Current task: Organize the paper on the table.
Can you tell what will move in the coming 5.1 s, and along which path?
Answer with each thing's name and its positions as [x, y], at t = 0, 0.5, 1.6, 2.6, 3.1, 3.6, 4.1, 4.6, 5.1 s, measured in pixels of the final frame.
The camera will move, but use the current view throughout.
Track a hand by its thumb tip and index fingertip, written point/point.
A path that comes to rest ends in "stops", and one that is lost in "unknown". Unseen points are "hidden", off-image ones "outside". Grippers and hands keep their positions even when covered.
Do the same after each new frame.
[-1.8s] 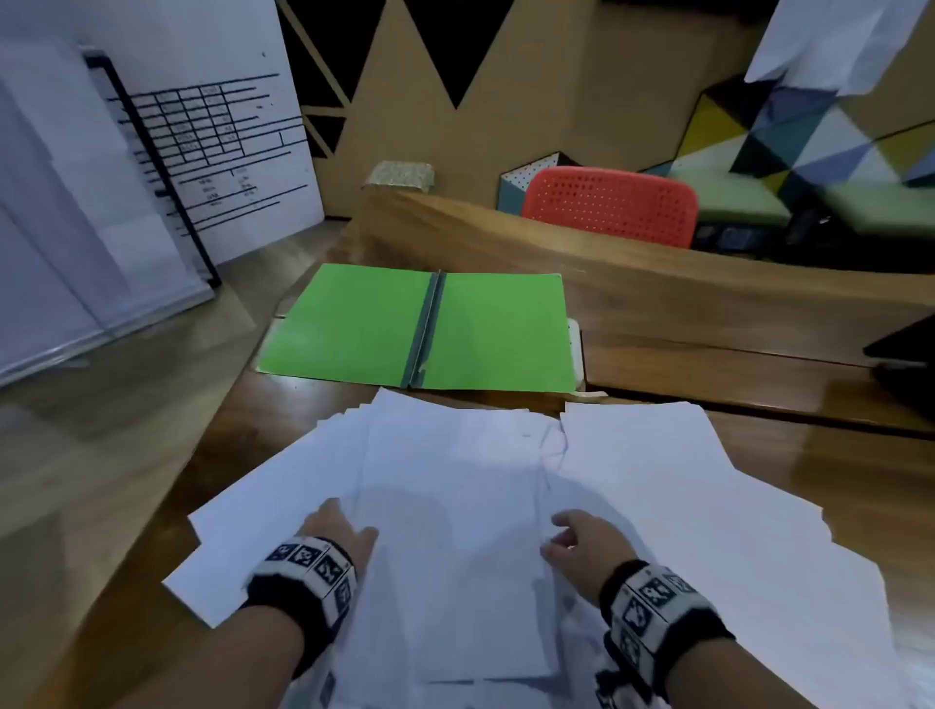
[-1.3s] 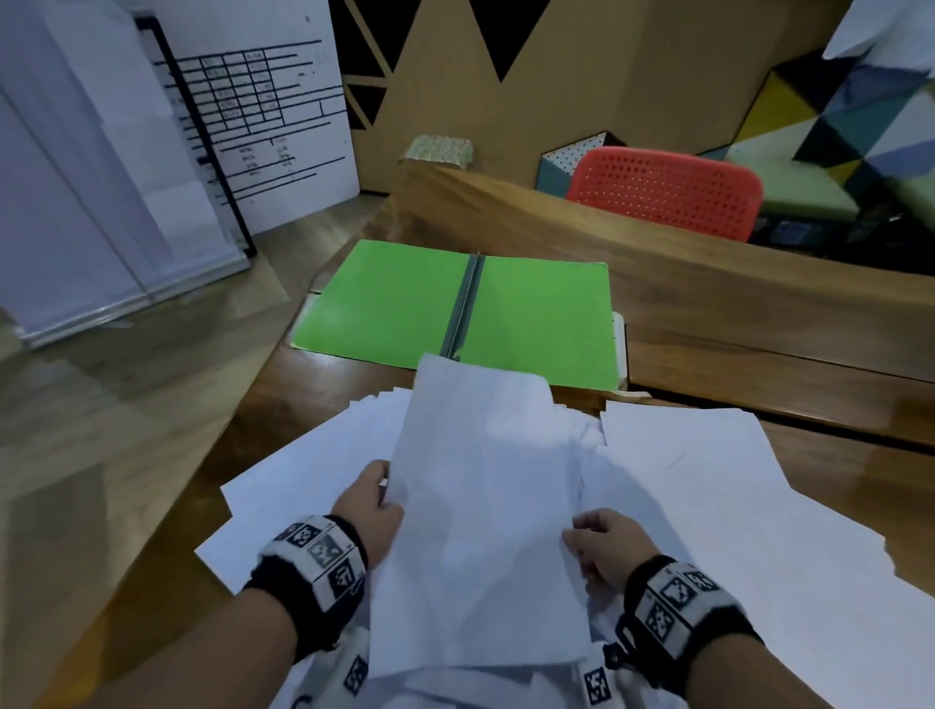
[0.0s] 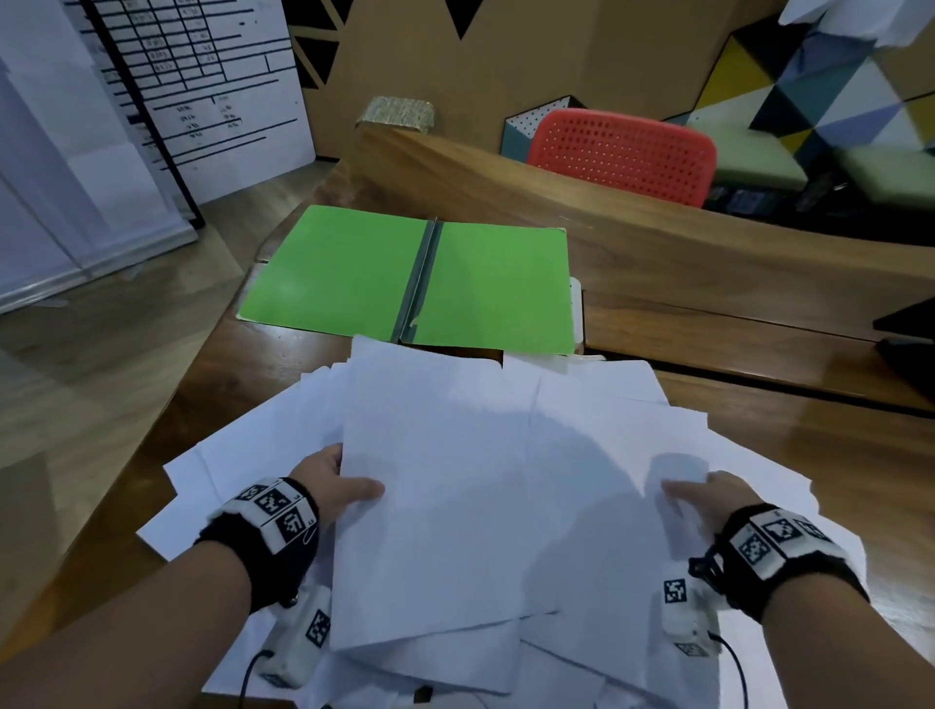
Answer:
stack of white paper sheets: [446, 500] [459, 507] [481, 527] [474, 513] [464, 416] [504, 495] [523, 518] [517, 517] [505, 508]
left hand: [379, 489]/[373, 462] [388, 508]/[378, 472] [431, 500]/[403, 458] [340, 443]/[337, 435] [376, 332]/[358, 306] [426, 436]/[409, 421] [339, 473]/[285, 467] [276, 471]/[260, 463] [333, 379]/[307, 340]
right hand: [665, 496]/[685, 499] [690, 523]/[692, 516] [549, 513]/[567, 490] [596, 531]/[598, 510] [600, 537]/[602, 522] [617, 474]/[588, 510] [592, 529]/[596, 509] stops

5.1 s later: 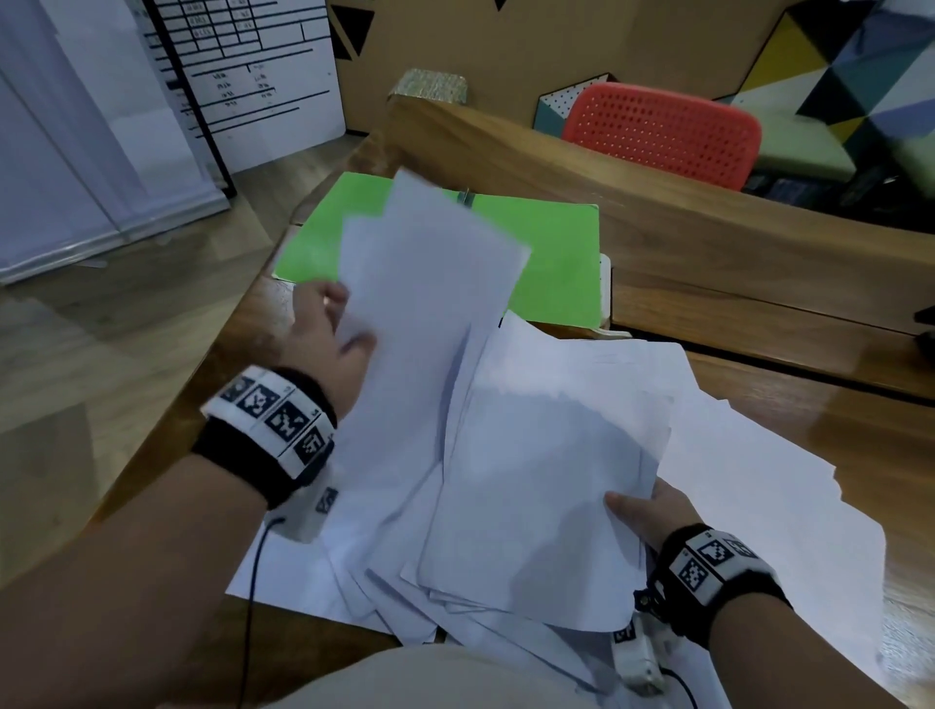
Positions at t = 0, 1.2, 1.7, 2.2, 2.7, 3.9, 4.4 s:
stack of white paper sheets: [526, 468] [524, 491] [522, 494] [511, 493] [510, 487] [518, 497] [518, 495]
left hand: [369, 330]/[346, 290] [343, 438]/[318, 408] [335, 475]/[325, 428] [354, 413]/[338, 419] [365, 410]/[327, 385] [413, 399]/[369, 374] [392, 417]/[358, 394]

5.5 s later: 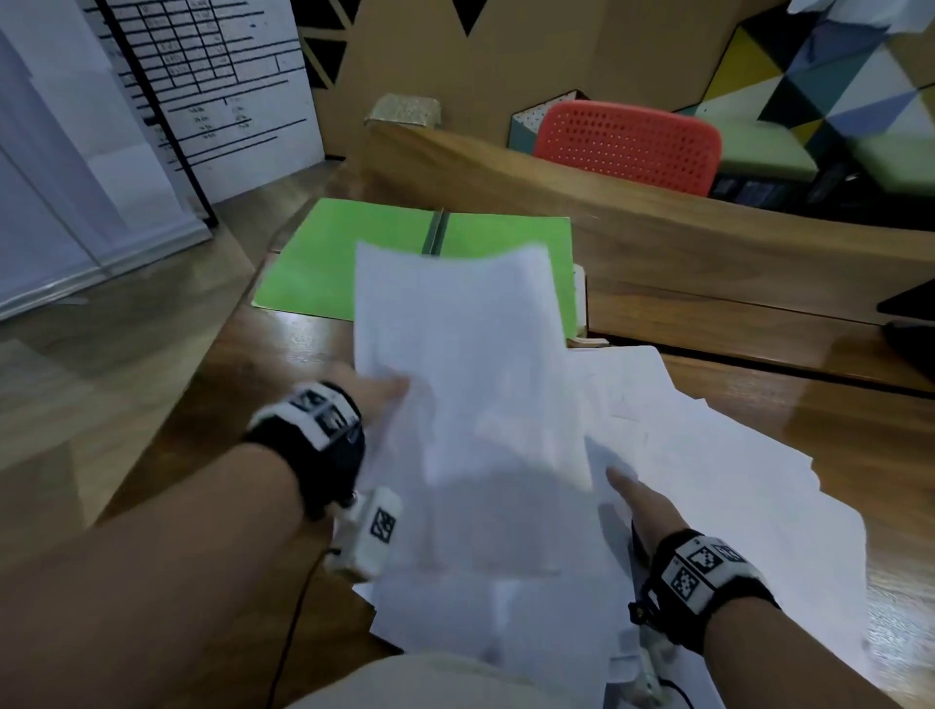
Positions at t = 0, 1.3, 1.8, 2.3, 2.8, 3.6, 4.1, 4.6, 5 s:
stack of white paper sheets: [482, 453] [520, 475] [508, 459] [523, 465] [484, 496] [490, 489] [490, 486] [476, 500] [480, 500]
left hand: [417, 375]/[384, 384] [344, 286]/[324, 279] [422, 400]/[401, 393] [448, 452]/[420, 441] [420, 477]/[402, 469] [422, 495]/[414, 468] [419, 494]/[406, 471] [434, 492]/[411, 459] [425, 492]/[405, 462]
right hand: [593, 459]/[607, 476] [581, 512]/[583, 489] [601, 504]/[593, 477] [583, 511]/[571, 468] [694, 501]/[739, 485] [711, 483]/[729, 479] [688, 420]/[690, 408] [667, 506]/[735, 494] [732, 513]/[762, 515]

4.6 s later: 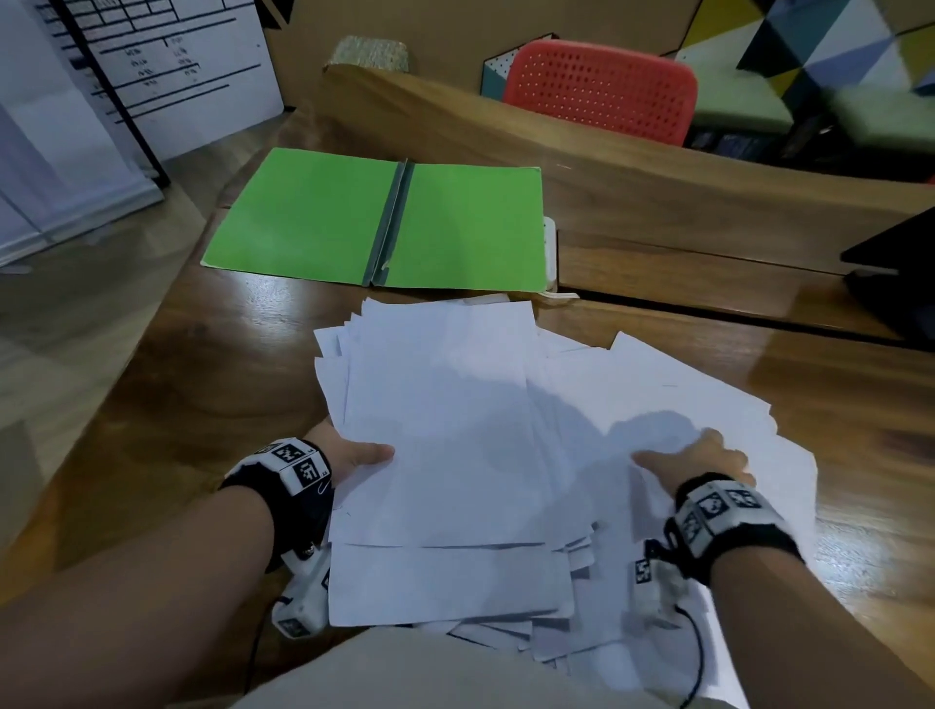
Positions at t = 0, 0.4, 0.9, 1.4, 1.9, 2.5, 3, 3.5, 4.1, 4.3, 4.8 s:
stack of white paper sheets: [446, 456] [449, 457] [453, 453] [466, 446] [450, 461] [457, 461] [455, 463] [451, 461] [457, 465] stops
left hand: [401, 450]/[379, 419] [393, 451]/[373, 423] [396, 455]/[373, 423] [391, 419]/[370, 409] [401, 450]/[372, 418] [398, 451]/[371, 416] [407, 460]/[383, 426] [397, 461]/[389, 424] [395, 461]/[387, 427] [405, 461]/[388, 424] [397, 461]/[383, 422]
right hand: [633, 454]/[698, 441] [694, 458]/[723, 459] [718, 433]/[726, 429] [615, 386]/[625, 359] [690, 484]/[756, 491] [699, 459]/[699, 444] [677, 348]/[686, 345] [611, 441]/[662, 430] [696, 489]/[729, 495] [691, 487]/[719, 494] [664, 495]/[712, 481]

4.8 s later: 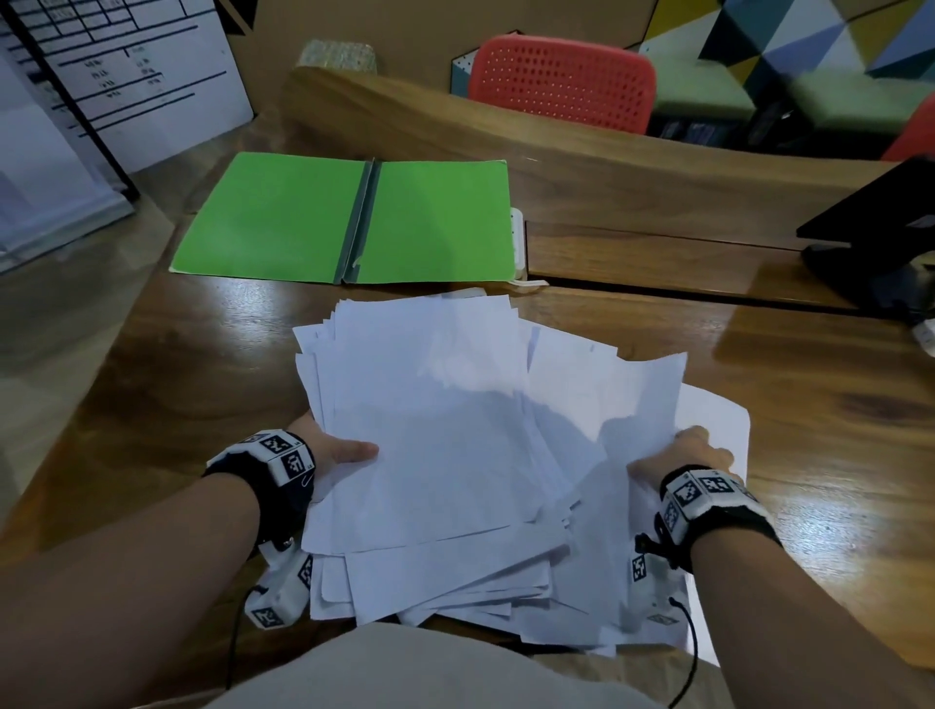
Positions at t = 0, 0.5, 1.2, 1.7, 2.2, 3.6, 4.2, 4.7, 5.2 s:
right hand: [636, 468]/[682, 452] [630, 470]/[690, 464] [669, 473]/[699, 471] [691, 460]/[729, 464] [617, 340]/[628, 327] [635, 419]/[652, 421] [554, 419]/[572, 410] [640, 417]/[647, 407] [746, 260]/[760, 242]

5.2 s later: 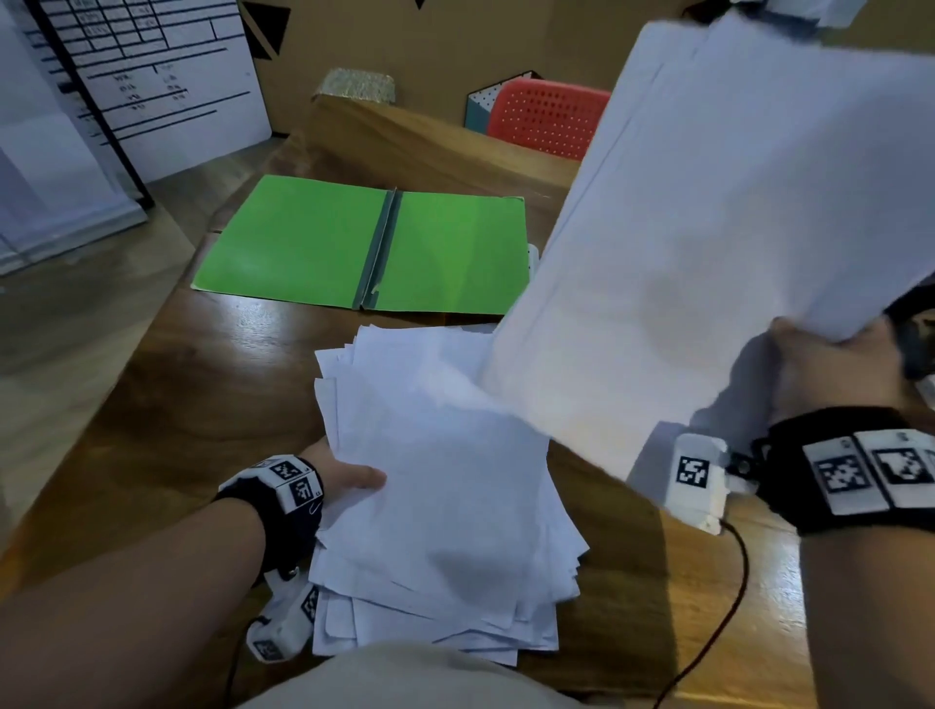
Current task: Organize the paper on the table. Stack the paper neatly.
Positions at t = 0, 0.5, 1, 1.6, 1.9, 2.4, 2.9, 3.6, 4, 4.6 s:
stack of white paper sheets: [446, 482] [458, 486] [497, 360] [511, 290] [517, 232] [490, 320] [497, 329] [515, 274] [496, 325] [504, 301]
left hand: [388, 484]/[377, 447] [423, 472]/[387, 434] [452, 398]/[439, 372] [444, 340]/[417, 287] [435, 278]/[412, 261] [415, 350]/[374, 316] [433, 357]/[428, 288] [421, 286]/[398, 238] [429, 307]/[389, 279] [437, 288]/[421, 243]
right hand: [769, 319]/[781, 301] [514, 469]/[538, 449] [550, 392]/[568, 378] [586, 355]/[601, 319] [569, 310]/[590, 285] [582, 359]/[582, 309] [604, 376]/[593, 309] [601, 328]/[611, 274] [588, 348]/[588, 288] [589, 330]/[592, 285]

